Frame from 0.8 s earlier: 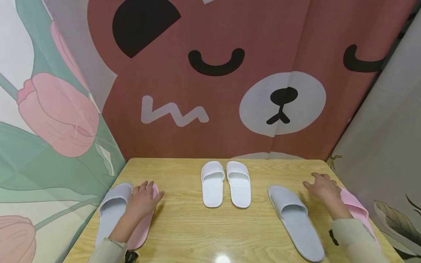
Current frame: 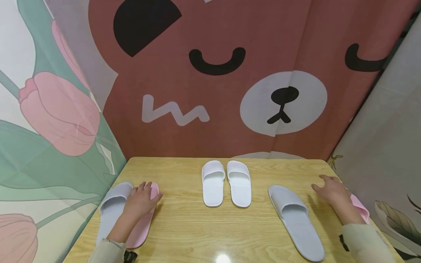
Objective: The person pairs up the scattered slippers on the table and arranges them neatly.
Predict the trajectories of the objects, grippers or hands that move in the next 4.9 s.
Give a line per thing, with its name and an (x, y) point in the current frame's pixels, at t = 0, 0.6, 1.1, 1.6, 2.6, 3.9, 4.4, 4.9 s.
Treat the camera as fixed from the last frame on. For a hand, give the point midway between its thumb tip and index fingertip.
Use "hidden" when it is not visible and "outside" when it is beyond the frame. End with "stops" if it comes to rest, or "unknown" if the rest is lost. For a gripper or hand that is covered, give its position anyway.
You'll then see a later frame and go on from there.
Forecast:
right hand: (320, 181) (328, 185) (330, 187) (335, 189) (338, 193) stops

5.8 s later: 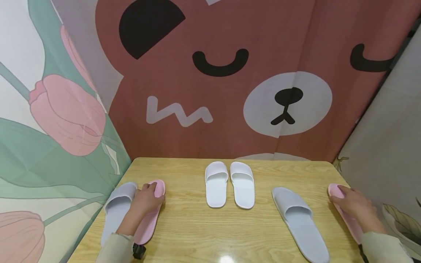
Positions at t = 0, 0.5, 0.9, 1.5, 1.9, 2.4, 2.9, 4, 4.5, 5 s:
pink slipper: (150, 213) (151, 210) (152, 209) (154, 208) (155, 207) (156, 205) (158, 202) (160, 197) (161, 194) (162, 192)
pink slipper: (353, 215) (345, 210) (340, 205) (334, 202) (328, 200) (321, 196) (314, 193) (296, 187) (290, 184) (282, 182)
left hand: (160, 191) (161, 189) (162, 188) (164, 187) (165, 186) (166, 184) (168, 181) (171, 177) (171, 174) (172, 173)
right hand: (338, 191) (333, 186) (329, 182) (323, 179) (317, 177) (311, 175) (304, 171) (286, 166) (280, 164) (273, 162)

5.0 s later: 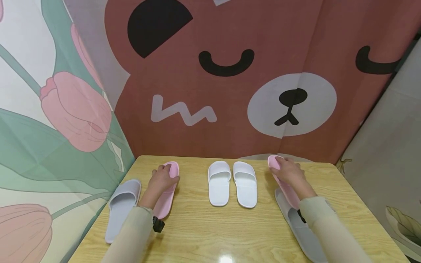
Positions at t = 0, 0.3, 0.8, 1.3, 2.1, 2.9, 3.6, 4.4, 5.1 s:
pink slipper: (166, 190) (166, 190) (167, 188) (167, 187) (169, 185) stops
pink slipper: (285, 183) (281, 181) (273, 180) (266, 180) (251, 176) (239, 175) (230, 175) (221, 175) (215, 175)
right hand: (276, 162) (272, 161) (264, 160) (257, 160) (244, 157) (231, 156) (222, 155) (214, 156) (208, 156)

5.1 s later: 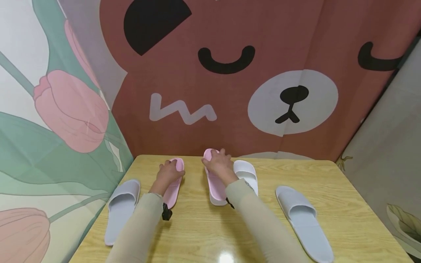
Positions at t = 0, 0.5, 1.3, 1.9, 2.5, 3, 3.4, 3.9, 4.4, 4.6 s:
pink slipper: (216, 175) (210, 176) (204, 178) (201, 179) (197, 181) (196, 182) stops
right hand: (209, 155) (203, 156) (198, 158) (195, 160) (192, 162) (191, 164) stops

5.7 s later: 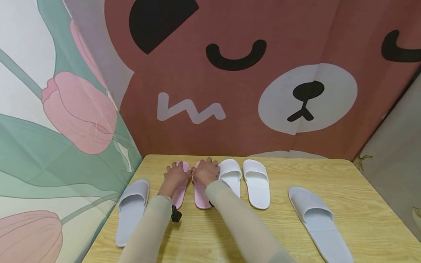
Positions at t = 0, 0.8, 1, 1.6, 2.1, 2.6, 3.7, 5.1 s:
right hand: (200, 167) (203, 165) (203, 164) (206, 161) (209, 160) (213, 158) (224, 159) (246, 161)

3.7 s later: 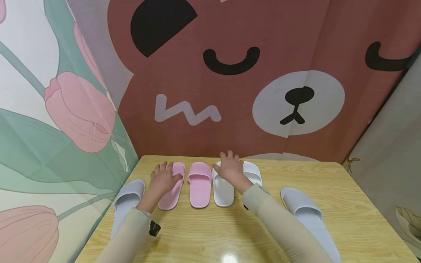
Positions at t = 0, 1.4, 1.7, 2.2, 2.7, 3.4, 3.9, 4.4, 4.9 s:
left hand: (177, 169) (169, 174) (168, 174) (166, 175) (162, 177) (155, 178) (152, 178) (149, 180) (148, 181)
right hand: (219, 159) (241, 162) (245, 164) (252, 168) (261, 172) (270, 177) (278, 180) (282, 184) (286, 188)

